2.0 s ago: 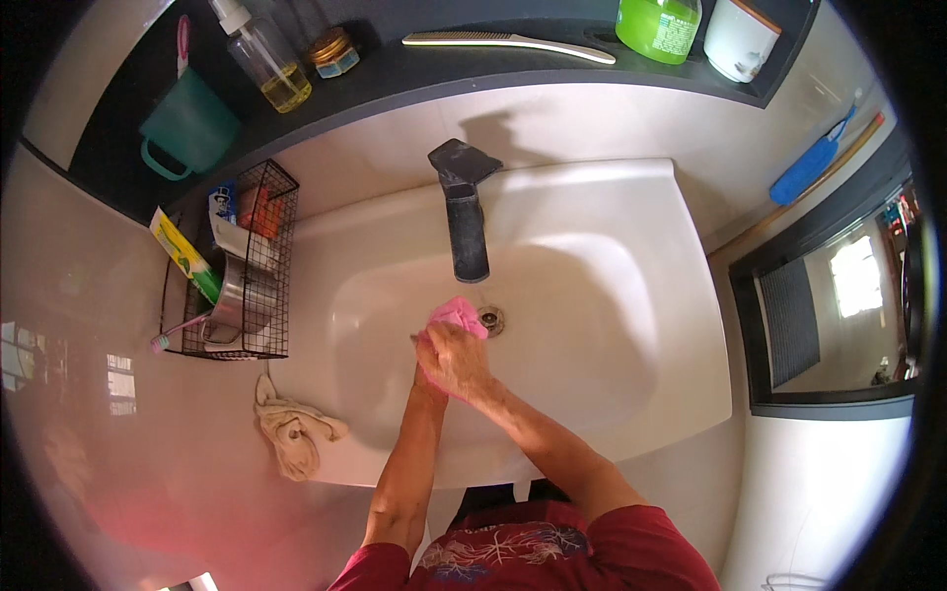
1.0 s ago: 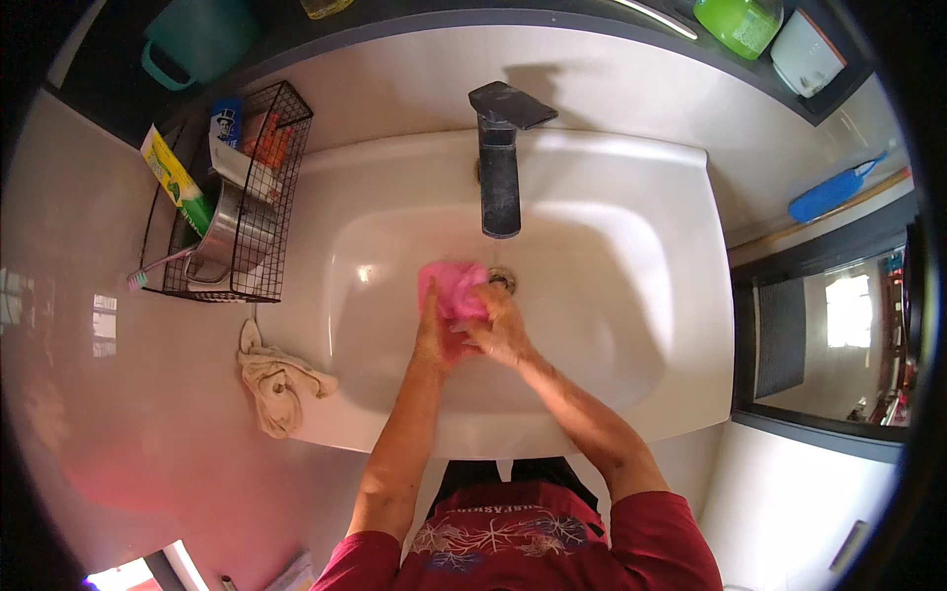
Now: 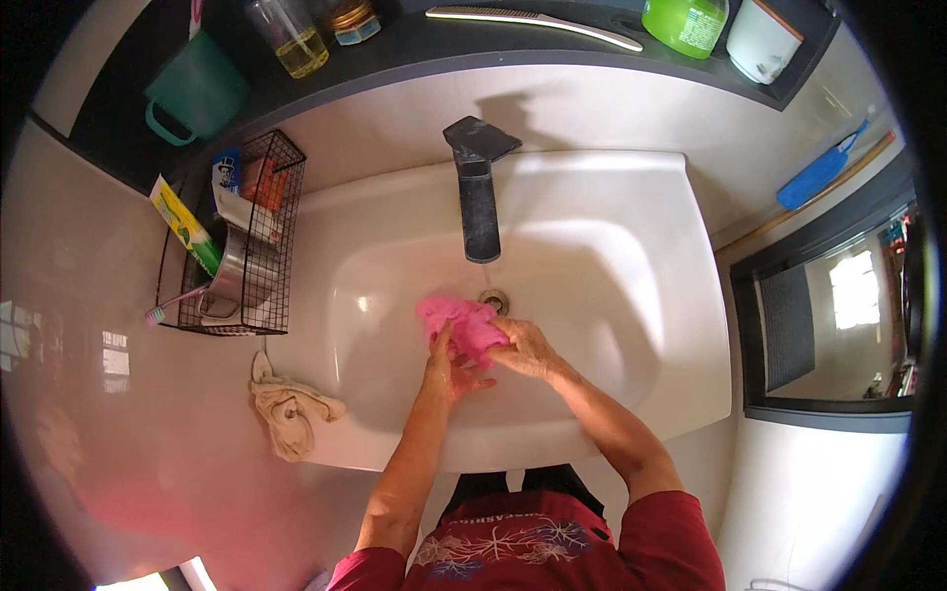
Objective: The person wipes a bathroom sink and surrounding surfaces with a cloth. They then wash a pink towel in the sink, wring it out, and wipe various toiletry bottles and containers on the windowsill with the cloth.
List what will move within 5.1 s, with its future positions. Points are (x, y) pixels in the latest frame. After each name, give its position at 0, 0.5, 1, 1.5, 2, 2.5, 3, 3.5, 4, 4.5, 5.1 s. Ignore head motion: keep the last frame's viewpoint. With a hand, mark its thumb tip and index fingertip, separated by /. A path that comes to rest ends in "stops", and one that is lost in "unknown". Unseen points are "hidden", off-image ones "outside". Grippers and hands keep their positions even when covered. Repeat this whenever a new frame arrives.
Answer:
pink towel: (463, 324) (473, 340) (488, 348) (491, 330) (480, 352) (469, 353) (485, 360) (497, 344) (484, 318) (492, 355) (489, 343)
left hand: (449, 319)/(458, 324) (462, 332)/(477, 319) (505, 347)/(504, 324) (509, 355)/(484, 333) (486, 363)/(505, 340) (479, 367)/(483, 351) (511, 370)/(514, 353) (538, 368)/(525, 354) (523, 351)/(507, 327) (524, 371)/(526, 352) (531, 366)/(520, 355)
right hand: (489, 357)/(486, 332) (461, 315)/(470, 311) (481, 320)/(476, 305) (471, 327)/(468, 316) (488, 316)/(485, 289) (517, 269)/(537, 216) (483, 360)/(457, 330) (482, 343)/(482, 331) (476, 321)/(475, 316) (483, 332)/(472, 325) (465, 344)/(475, 338)

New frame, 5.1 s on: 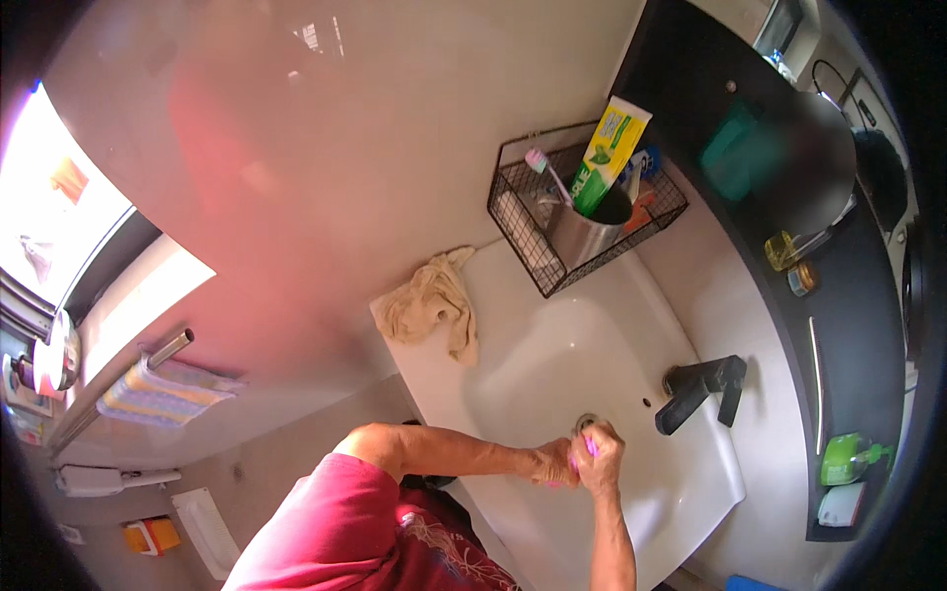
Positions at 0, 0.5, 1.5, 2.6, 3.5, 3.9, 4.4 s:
pink towel: (583, 451) (574, 419) (559, 433) (545, 361) (489, 289) stops
beige cloth: (431, 303) (431, 303) (431, 303) (414, 303) (426, 306) (430, 355) (475, 479)
left hand: (575, 487)/(577, 474) (575, 452)/(566, 436) (549, 444)/(547, 423) (489, 332)/(479, 299) (416, 395)/(403, 376) (406, 430)/(399, 419) (335, 485)/(331, 478)
right hand: (575, 434)/(584, 439) (566, 410)/(571, 417) (554, 423)/(557, 414) (534, 380)/(559, 349) (414, 316)/(411, 290) (423, 359)/(412, 338) (486, 473)/(472, 462)

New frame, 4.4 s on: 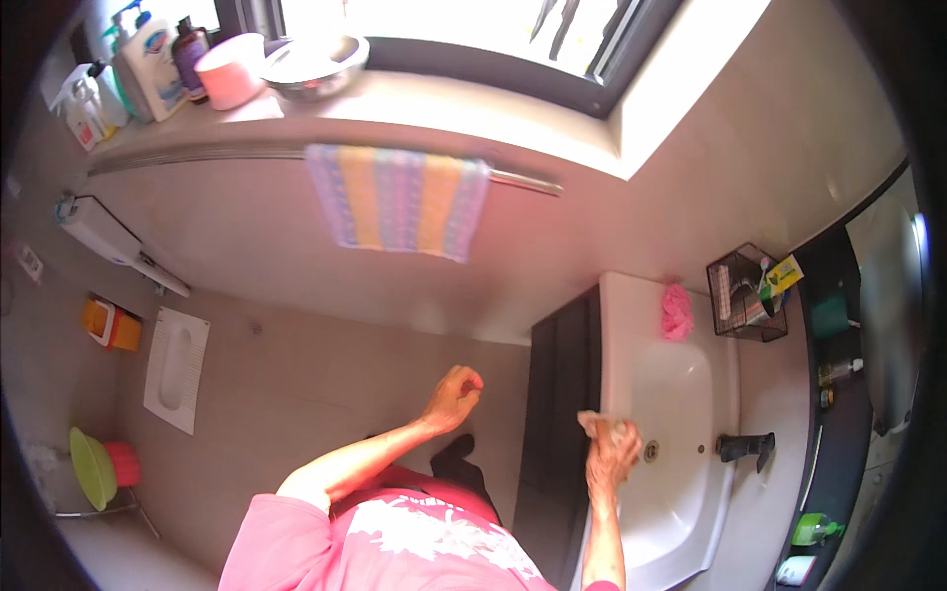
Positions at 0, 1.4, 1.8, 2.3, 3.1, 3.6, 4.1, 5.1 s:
beige cloth: (610, 436) (471, 100) (438, 108) (314, 105) (244, 201) (231, 173) (287, 171) (255, 181)
steel bowl with soap: (315, 66) (316, 68) (314, 63) (277, 94) (191, 155) (220, 223) (212, 191) (190, 194)
left hand: (478, 392)/(478, 385) (284, 75)/(293, 83) (282, 86)/(301, 79) (246, 140)/(264, 110) (174, 196)/(185, 174) (196, 224)/(216, 191) (188, 208)/(203, 185) (174, 171)/(206, 166)
right hand: (600, 440)/(600, 425) (477, 117)/(472, 96) (384, 113)/(394, 101) (293, 118)/(314, 80) (244, 179)/(251, 164) (234, 142)/(235, 123) (272, 175)/(251, 165) (234, 167)/(244, 144)

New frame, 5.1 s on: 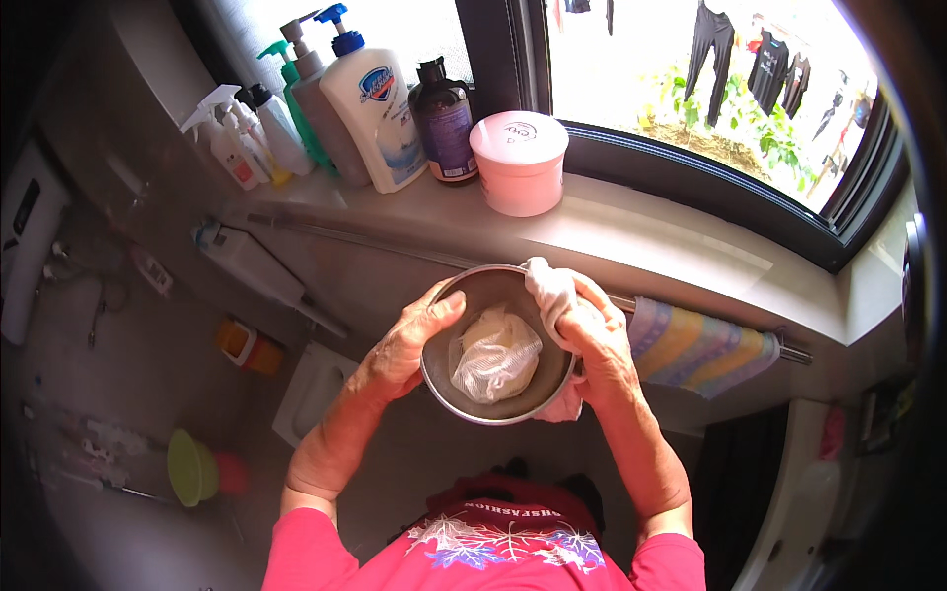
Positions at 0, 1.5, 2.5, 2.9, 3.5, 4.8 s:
beige cloth: (555, 318) (590, 396) (715, 233) (815, 284) (827, 318) (630, 224)
steel bowl with soap: (497, 344) (503, 364) (578, 324) (708, 275) (800, 255) (788, 253)
round pink jar: (519, 163) (519, 163) (519, 163) (519, 163) (519, 163) (545, 162)
left hand: (459, 299)/(485, 285) (443, 350)/(460, 341) (505, 286)/(534, 274) (645, 230)/(651, 227) (779, 251)/(759, 228) (569, 205)/(497, 155)
right hand: (558, 317)/(550, 275) (606, 386)/(584, 355) (715, 258)/(711, 227) (814, 297)/(821, 285) (833, 353)/(834, 330) (635, 240)/(633, 222)

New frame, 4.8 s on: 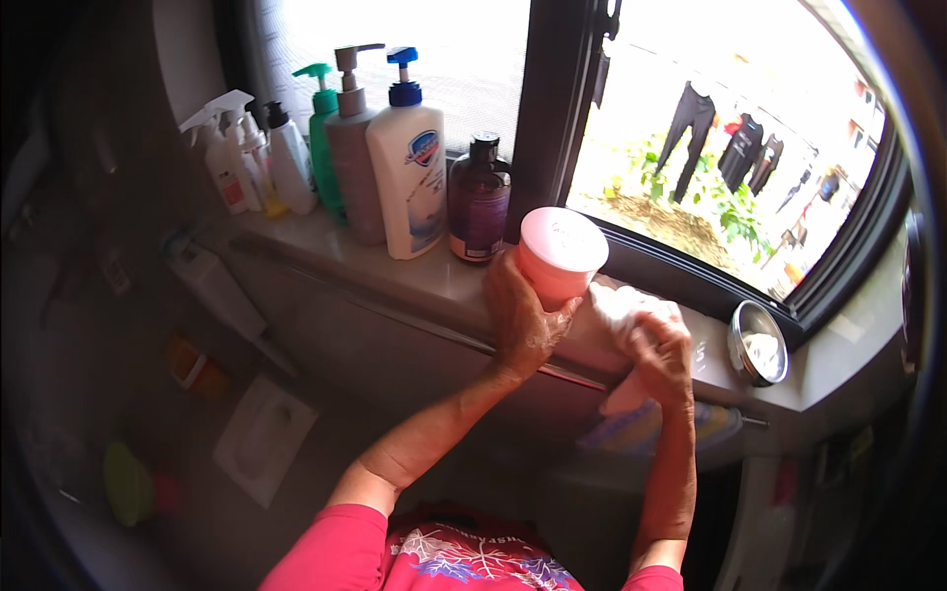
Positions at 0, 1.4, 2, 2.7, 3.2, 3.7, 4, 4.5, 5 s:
beige cloth: (627, 321) (563, 192) (598, 295) (566, 381) (533, 401) (502, 476) (514, 464) (596, 466) (539, 448)
round pink jar: (559, 256) (558, 256) (532, 329) (477, 382) (463, 421) (529, 555) (504, 548) (552, 533) (507, 498)
left hand: (574, 298)/(520, 245) (575, 292)/(537, 241) (542, 395)/(512, 295) (476, 448)/(463, 362) (419, 473)/(449, 410) (484, 560)/(467, 435) (472, 558)/(406, 430) (518, 560)/(502, 477) (481, 492)/(462, 459)
right hand: (630, 335)/(629, 319) (585, 200)/(587, 195) (618, 299)/(602, 273) (554, 416)/(535, 401) (501, 440)/(504, 421) (529, 496)/(481, 480) (544, 501)/(503, 476) (586, 502)/(575, 444) (543, 465)/(535, 431)

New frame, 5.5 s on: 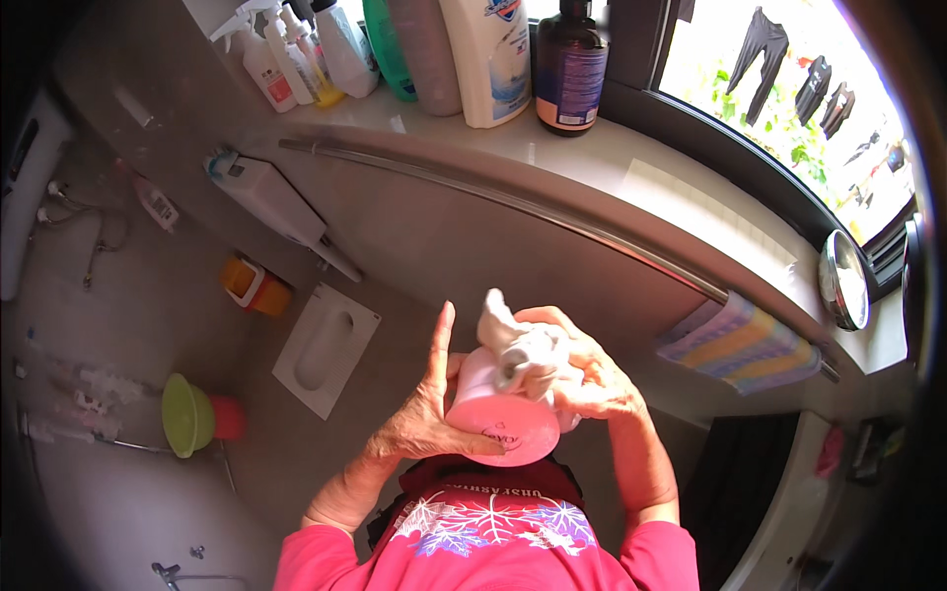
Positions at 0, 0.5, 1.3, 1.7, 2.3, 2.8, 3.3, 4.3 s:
beige cloth: (524, 355) (458, 315) (531, 285) (508, 251) (559, 288) (549, 294) (528, 250) (596, 267)
round pink jar: (503, 414) (466, 392) (488, 353) (459, 327) (457, 291) (468, 286) (445, 289) (487, 298)
left hand: (503, 445)/(442, 309) (458, 407)/(415, 290) (425, 313)/(462, 275) (415, 307)/(440, 285) (398, 290)/(451, 266) (429, 306)/(418, 231) (467, 378)/(364, 227) (531, 368)/(414, 261)
right hand: (548, 389)/(513, 348) (475, 345)/(456, 315) (537, 331)/(536, 282) (503, 302)/(500, 265) (567, 303)/(564, 266) (560, 280)/(516, 256) (529, 256)/(482, 236) (569, 287)/(595, 255)

